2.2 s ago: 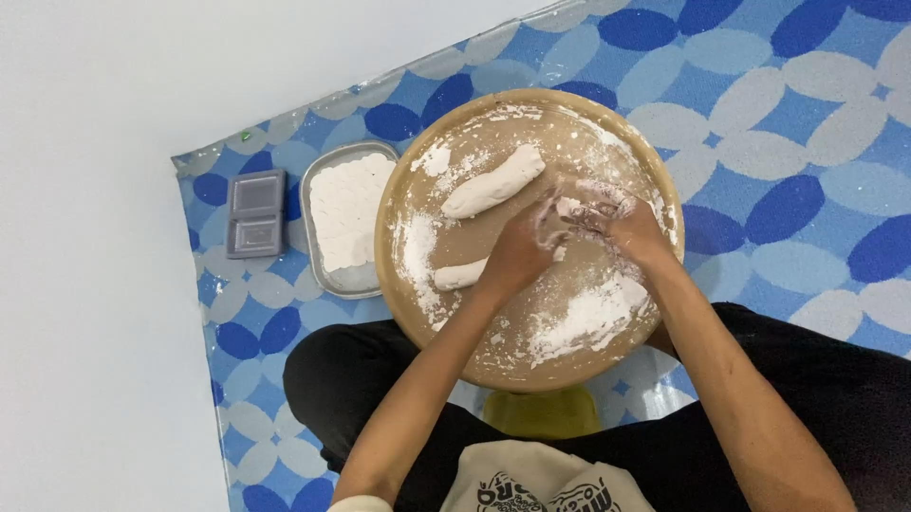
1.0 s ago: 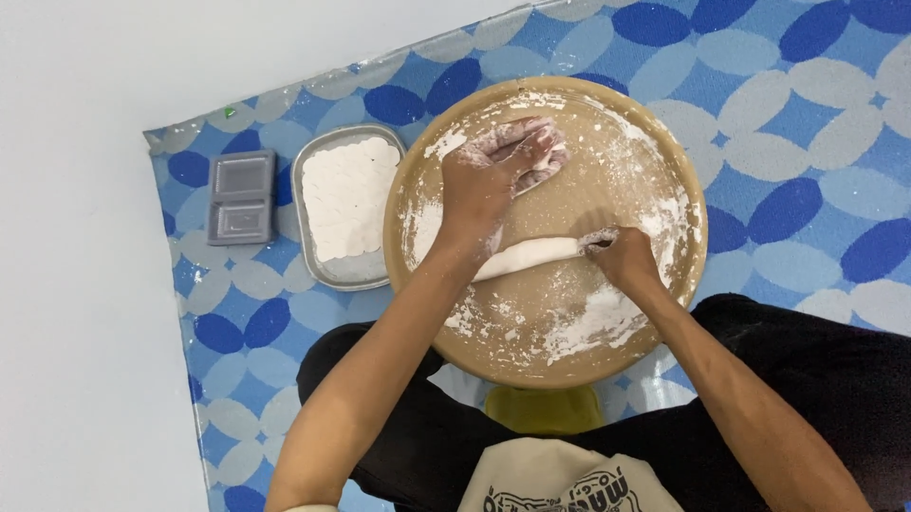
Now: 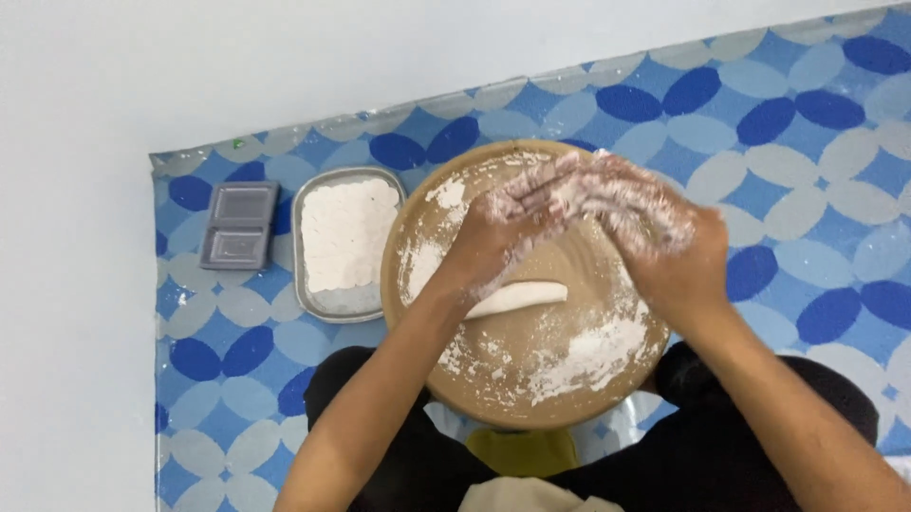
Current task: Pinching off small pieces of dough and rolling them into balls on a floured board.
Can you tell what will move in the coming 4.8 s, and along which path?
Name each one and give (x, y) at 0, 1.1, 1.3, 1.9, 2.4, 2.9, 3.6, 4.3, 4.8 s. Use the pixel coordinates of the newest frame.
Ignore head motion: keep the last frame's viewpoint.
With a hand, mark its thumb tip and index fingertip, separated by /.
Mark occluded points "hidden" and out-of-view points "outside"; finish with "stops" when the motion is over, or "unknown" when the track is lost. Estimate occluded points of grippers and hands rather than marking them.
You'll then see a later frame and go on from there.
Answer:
small white dough piece: (576, 189) (563, 234) (558, 221) (555, 224) (568, 249) (569, 238) (561, 247) (546, 228) (561, 240)
left hand: (549, 214)/(551, 172) (527, 252)/(539, 203) (524, 243)/(532, 204) (542, 229)/(540, 212) (537, 254)/(535, 207) (544, 265)/(559, 215) (558, 267)/(543, 215) (558, 245)/(558, 228) (539, 245)/(555, 225)
right hand: (581, 188)/(591, 184) (554, 252)/(573, 208) (551, 248)/(590, 211) (568, 271)/(567, 206) (566, 260)/(573, 234) (549, 279)/(550, 225) (572, 250)/(585, 232) (556, 274)/(545, 212) (583, 246)/(573, 214)

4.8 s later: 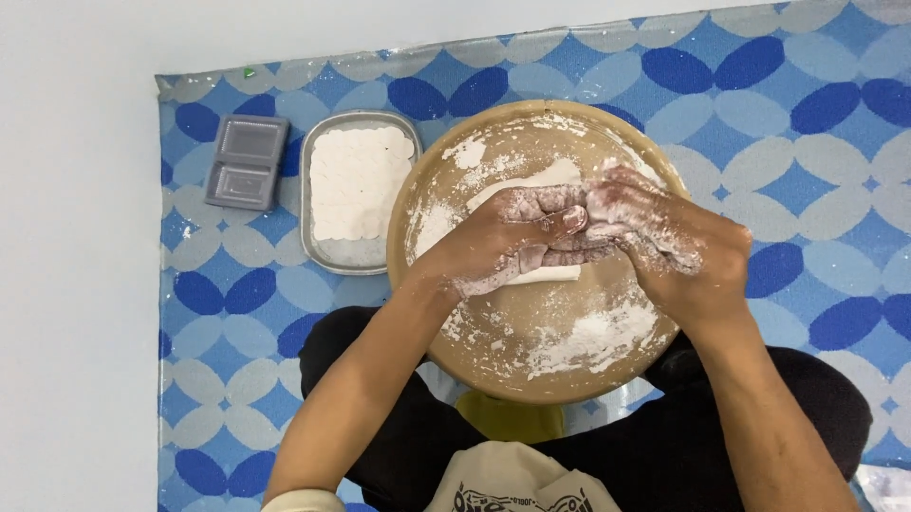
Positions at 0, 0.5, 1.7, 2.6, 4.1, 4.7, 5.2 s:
small white dough piece: (598, 225) (598, 233) (585, 187) (581, 191) (583, 212) (608, 219) (586, 207)
left hand: (574, 230)/(593, 206) (589, 256)/(605, 229) (572, 206)/(565, 190) (573, 223)/(575, 182) (570, 234)/(567, 208) (559, 260)/(580, 209) (562, 226)/(584, 175)
right hand: (619, 232)/(616, 197) (602, 246)/(605, 210) (604, 251)/(623, 156) (566, 258)/(627, 135) (582, 261)/(582, 188) (618, 226)/(627, 194) (624, 240)/(604, 148)

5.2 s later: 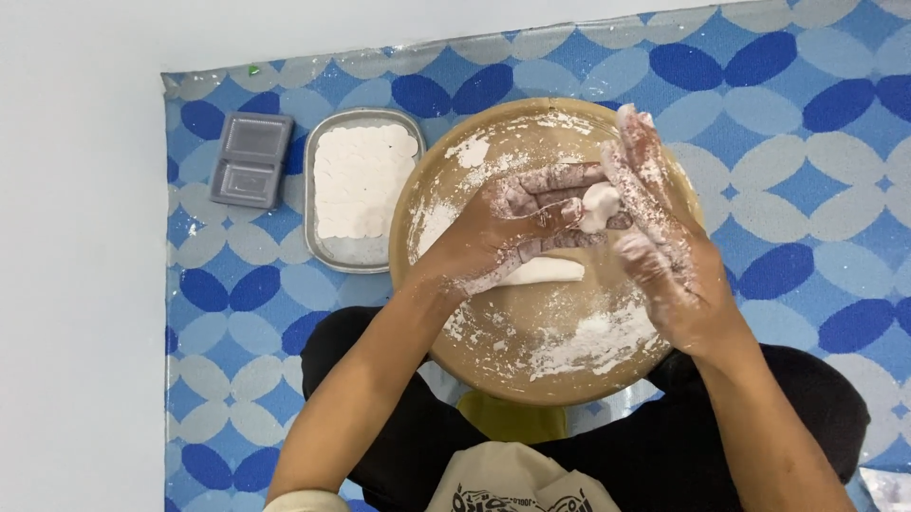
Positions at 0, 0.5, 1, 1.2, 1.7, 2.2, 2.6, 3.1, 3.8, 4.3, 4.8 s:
small white dough piece: (599, 206) (595, 214) (602, 212) (592, 197) (584, 189) (607, 212) (583, 179) (616, 208) (593, 206) (612, 200) (597, 219)
left hand: (575, 226)/(598, 174) (589, 228)/(583, 201) (570, 230)/(588, 205) (581, 211)/(596, 182) (587, 217)/(572, 206) (580, 227)/(603, 202) (569, 194)/(569, 169) (565, 239)/(575, 201) (576, 220)/(577, 205) (584, 230)/(595, 176) (592, 222)/(596, 196)
right hand: (640, 241)/(620, 147) (591, 240)/(601, 191) (627, 216)/(629, 195) (619, 243)/(605, 175) (604, 239)/(602, 177) (612, 215)/(619, 189) (594, 240)/(616, 152) (631, 206)/(637, 176) (619, 244)/(615, 214) (621, 217)/(637, 169) (595, 265)/(619, 172)

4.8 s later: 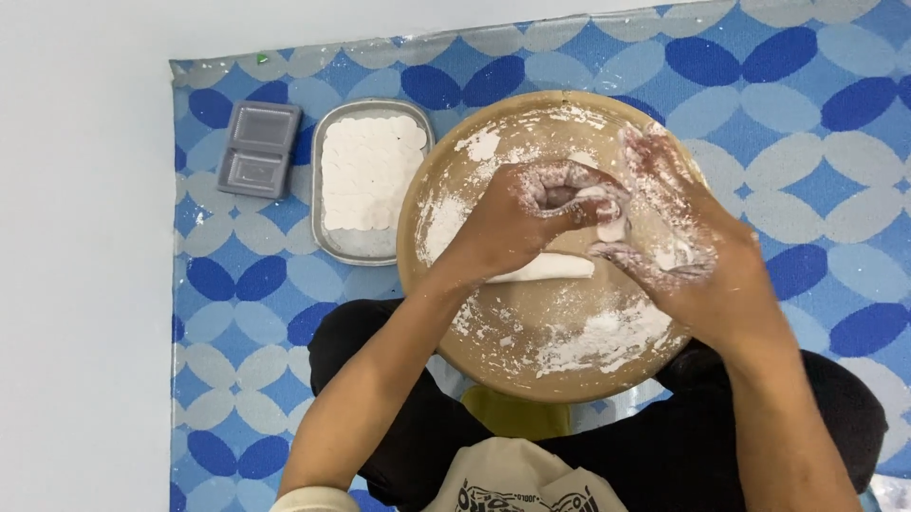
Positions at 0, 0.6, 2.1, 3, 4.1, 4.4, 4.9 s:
small white dough piece: (608, 215) (611, 193) (631, 212) (626, 225) stops
left hand: (603, 217)/(607, 191) (608, 255)/(616, 201) (585, 236)/(607, 195) (577, 253)/(599, 212) (570, 253)/(603, 197) (587, 230)/(608, 200) (607, 251)/(625, 194)
right hand: (604, 262)/(633, 166) (621, 217)/(620, 206) (664, 215)/(679, 187) (623, 238)/(631, 210) (617, 235)/(623, 195) (632, 235)/(645, 185) (599, 248)/(643, 155)

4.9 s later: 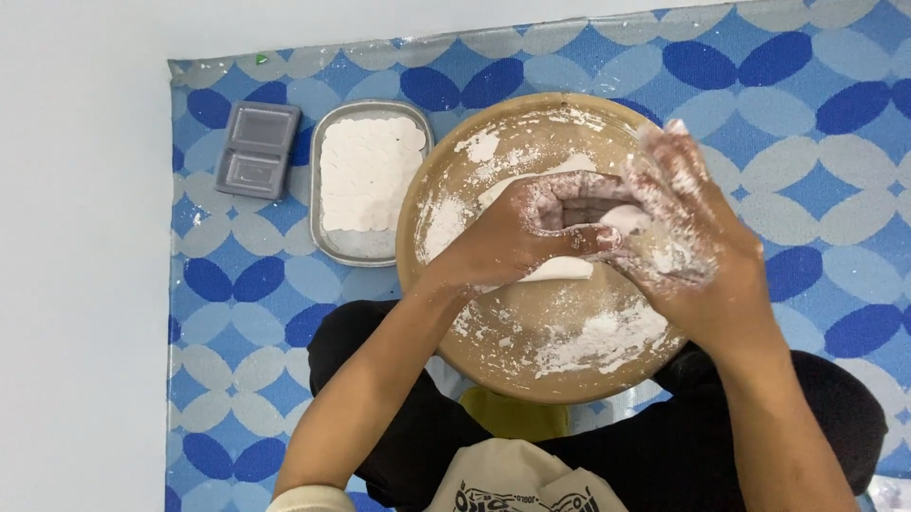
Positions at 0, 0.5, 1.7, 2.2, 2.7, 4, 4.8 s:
small white dough piece: (623, 220) (613, 211) (607, 188) (618, 199) (614, 215) (625, 223) (606, 230)
left hand: (606, 251)/(625, 195) (616, 236)/(613, 214) (601, 217)/(597, 186) (576, 197)/(593, 178) (604, 230)/(609, 164) (605, 226)/(589, 141) (597, 252)/(608, 213)
right hand: (598, 249)/(643, 156) (610, 237)/(615, 194) (757, 198)/(667, 134) (613, 211)/(634, 172) (603, 242)/(632, 184) (615, 250)/(637, 187) (602, 289)/(625, 195)

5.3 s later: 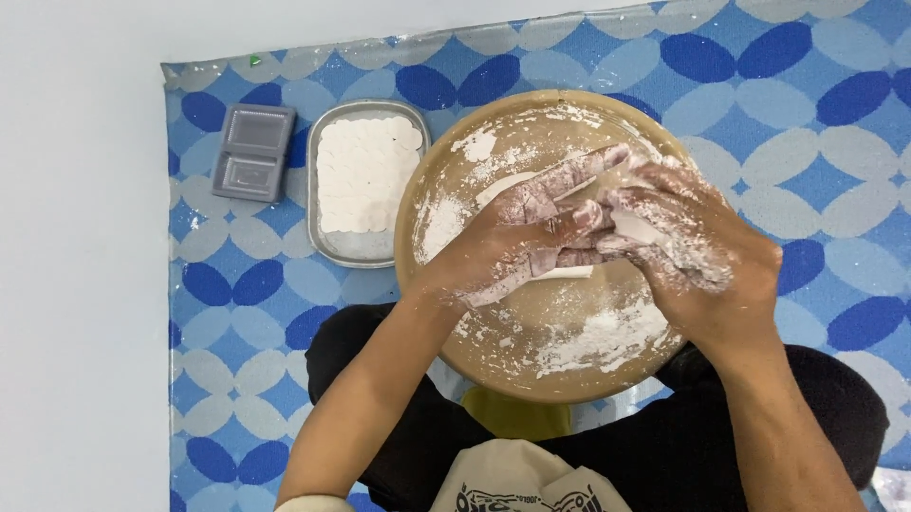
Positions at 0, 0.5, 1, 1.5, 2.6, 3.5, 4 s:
small white dough piece: (633, 225) (600, 189) (619, 205) (600, 215) (613, 212) (614, 197) (605, 206)
left hand: (581, 228)/(597, 175) (603, 229)/(597, 175) (606, 236)/(612, 193) (613, 249)/(603, 144) (589, 236)/(594, 198) (594, 227)/(604, 183) (602, 246)/(607, 192)
right hand: (618, 244)/(627, 205) (583, 254)/(607, 176) (607, 237)/(628, 162) (595, 242)/(601, 209) (614, 223)/(617, 204) (603, 249)/(637, 176) (605, 248)/(616, 178)

